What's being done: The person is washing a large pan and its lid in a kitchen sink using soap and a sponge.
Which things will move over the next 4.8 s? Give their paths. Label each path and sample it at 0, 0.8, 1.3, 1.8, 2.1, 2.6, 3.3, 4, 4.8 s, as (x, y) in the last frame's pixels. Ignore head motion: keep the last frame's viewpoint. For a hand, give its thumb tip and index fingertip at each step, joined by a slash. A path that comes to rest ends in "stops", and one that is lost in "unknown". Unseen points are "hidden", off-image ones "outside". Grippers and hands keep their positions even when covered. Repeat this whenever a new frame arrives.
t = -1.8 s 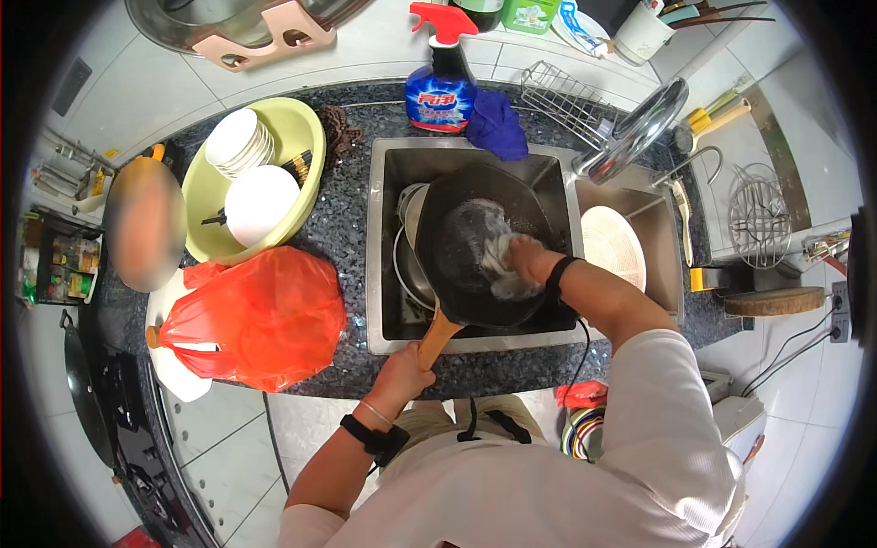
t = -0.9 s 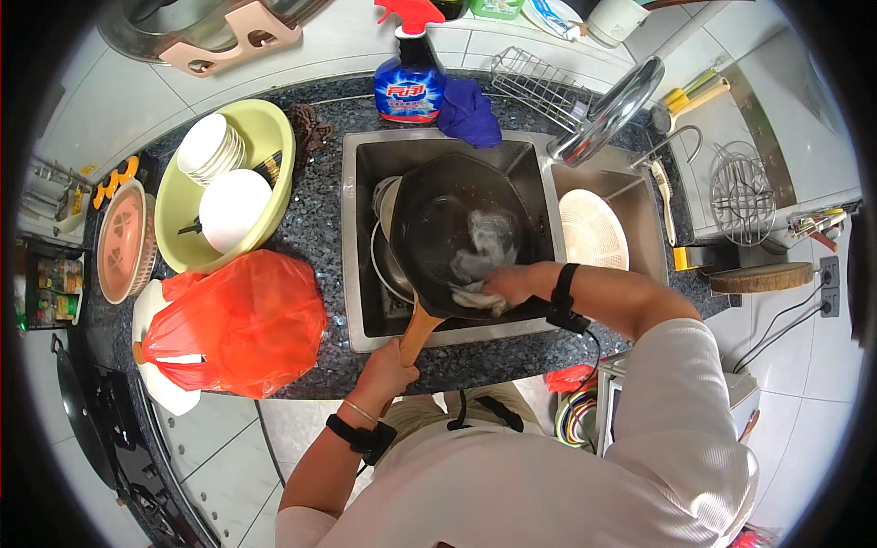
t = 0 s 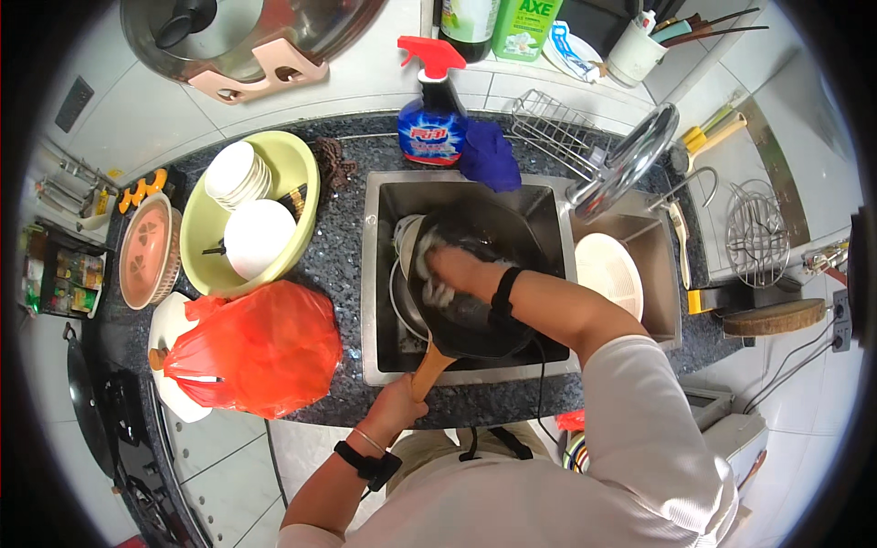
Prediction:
black and cream pan with wooden handle: (478, 279) (474, 270) (460, 243) (460, 260) (474, 281) (474, 289) (476, 296) (470, 284) (469, 257)
grey-white dishcloth: (433, 274) (453, 321) (532, 292) stops
left hand: (424, 408)/(417, 389) (400, 394)/(394, 379) (335, 365)/(333, 357) (387, 409)/(382, 390) (420, 430)/(414, 417) (437, 439)/(430, 428) (446, 442)/(438, 431) (431, 428)/(423, 417) (415, 402)/(410, 387)
right hand: (438, 279)/(435, 266) (449, 322)/(441, 307) (522, 279)/(522, 271) (593, 165)/(597, 165) (593, 164)/(592, 171) (594, 164)/(594, 172) (590, 166)/(595, 174) (493, 241)/(484, 243) (494, 340)/(485, 321)

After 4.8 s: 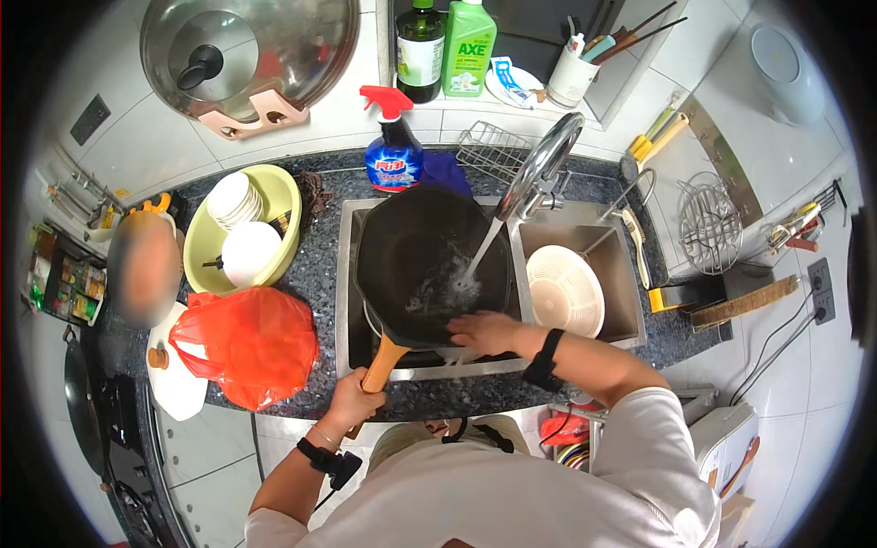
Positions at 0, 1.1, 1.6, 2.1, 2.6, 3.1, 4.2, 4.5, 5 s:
black and cream pan with wooden handle: (430, 267) (443, 270) (448, 288) (449, 285) (433, 265) (443, 278) (449, 286) (457, 290) (431, 286)
left hand: (384, 396)/(380, 383) (359, 387)/(356, 377) (355, 393)/(350, 377) (372, 405)/(375, 392) (378, 404)/(376, 392) (376, 421)/(376, 409) (380, 408)/(374, 393) (385, 415)/(378, 395) (393, 432)/(387, 419)
right hand: (457, 342)/(451, 328) (517, 277)/(519, 251) (518, 294)/(518, 272) (501, 249)/(505, 233) (442, 300)/(456, 255) (548, 214)/(569, 203) (556, 207)/(562, 185) (557, 208)/(563, 185) (550, 213)/(563, 182)

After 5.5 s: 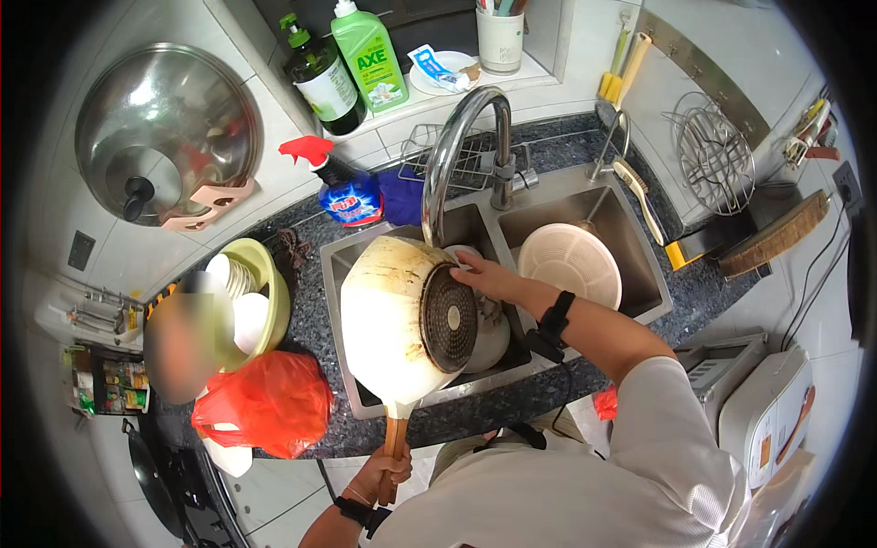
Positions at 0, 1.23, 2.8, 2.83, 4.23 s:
black and cream pan with wooden handle: (407, 318) (396, 328) (386, 326) (385, 325) (422, 320)
blue spray bottle with red trigger: (345, 192) (355, 189) (576, 374) (577, 374) (530, 360)
left hand: (403, 464)/(407, 455) (373, 451)/(371, 447) (363, 448)/(360, 441) (363, 448)/(360, 441) (383, 445)/(380, 439)
right hand: (452, 272)/(457, 253) (324, 161)/(337, 116) (593, 363)/(609, 354) (594, 365)/(611, 356) (467, 384)/(445, 363)

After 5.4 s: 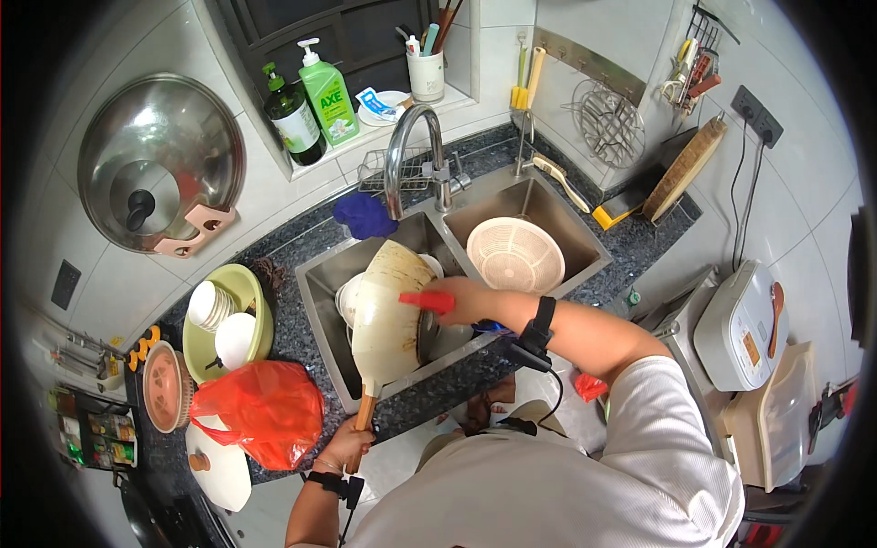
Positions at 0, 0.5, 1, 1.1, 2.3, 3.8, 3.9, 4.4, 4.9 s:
black and cream pan with wooden handle: (391, 312) (394, 313) (394, 313) (396, 313) (374, 328) (371, 314) (370, 310) stops
grey-white dishcloth: (443, 295) (443, 295) (443, 295) (443, 295) (441, 297) (390, 300) (384, 304) (377, 289) (392, 304)
blue spray bottle with red trigger: (473, 314) (498, 320) (484, 301) (497, 294) (491, 151) stops
right hand: (441, 320)/(423, 296) (453, 341)/(439, 326) (450, 302)/(434, 273) (457, 290)/(439, 260) (455, 322)/(451, 323) (377, 304)/(361, 276) (377, 344)/(347, 328) (363, 311)/(346, 287) (348, 288)/(330, 265)

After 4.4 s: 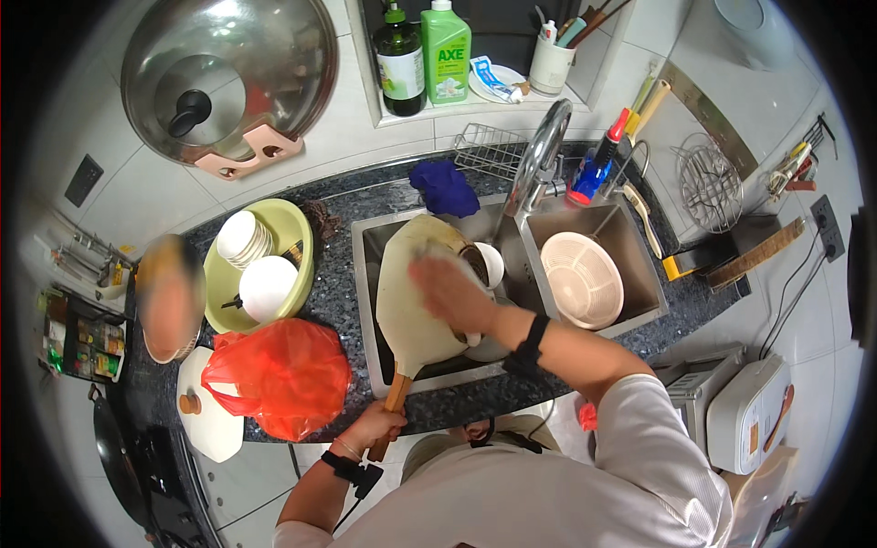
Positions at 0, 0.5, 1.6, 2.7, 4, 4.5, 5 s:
black and cream pan with wooden handle: (426, 292) (429, 288) (436, 293) (441, 294) (433, 283) (429, 289) (442, 279)
grey-white dishcloth: (459, 281) (472, 301) (469, 315) (488, 299) (492, 290) (443, 268) (460, 279)
left hand: (406, 419)/(403, 414) (408, 417)/(404, 411) (407, 419)/(404, 414) (401, 421)/(402, 408) (410, 409)/(405, 405) (415, 406)/(410, 403) (418, 403)/(414, 400)
right hand: (429, 296)/(418, 265) (419, 266)/(405, 235) (421, 260)/(413, 240) (465, 218)/(456, 235) (477, 243)/(479, 242) (405, 207)/(398, 196) (414, 312)/(412, 307)

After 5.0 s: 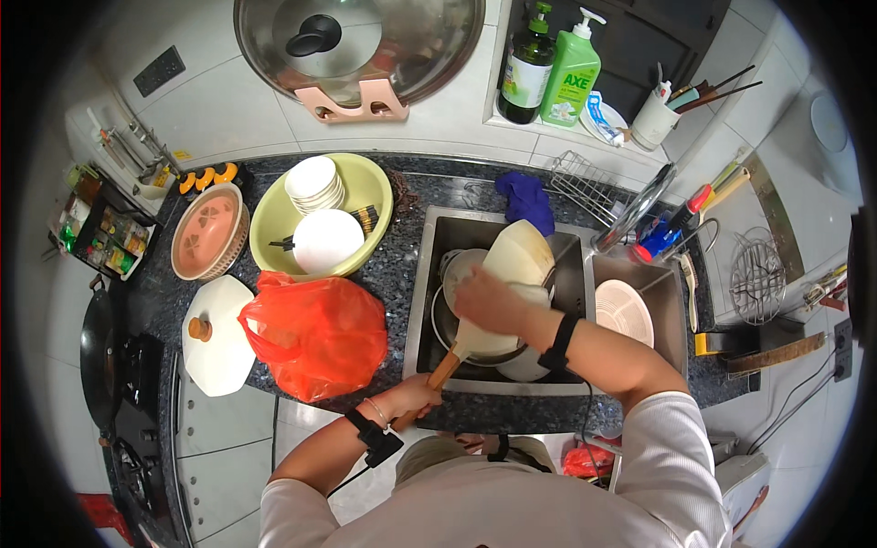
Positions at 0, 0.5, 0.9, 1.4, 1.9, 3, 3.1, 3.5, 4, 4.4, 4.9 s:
black and cream pan with wooden handle: (504, 289) (510, 293) (501, 301) (496, 311) (472, 318) (461, 301) (455, 297) (437, 303) (497, 319) (501, 306) (498, 303)
grey-white dishcloth: (525, 295) (534, 284) (539, 312) (540, 315) (543, 322) (531, 332) (531, 330) (536, 326) hidden hidden hidden
left hand: (442, 400)/(438, 396) (440, 404)/(437, 401) (432, 403)/(428, 398) (421, 406)/(420, 398) (402, 417)/(398, 411) (399, 427)/(397, 421) (393, 424)/(393, 417) (375, 410)/(375, 406) (382, 400)/(380, 392) (385, 395)/(382, 385) (403, 402)/(400, 387)
right hand: (472, 312)/(471, 306) (479, 293)/(483, 292) (522, 228)/(521, 237) (535, 243)/(530, 250) (529, 255)/(521, 258) (538, 280)/(517, 283) (537, 274)/(515, 278) (545, 257)/(517, 261) (577, 262)/(546, 265) (573, 288)/(557, 287) (628, 221)/(630, 224)

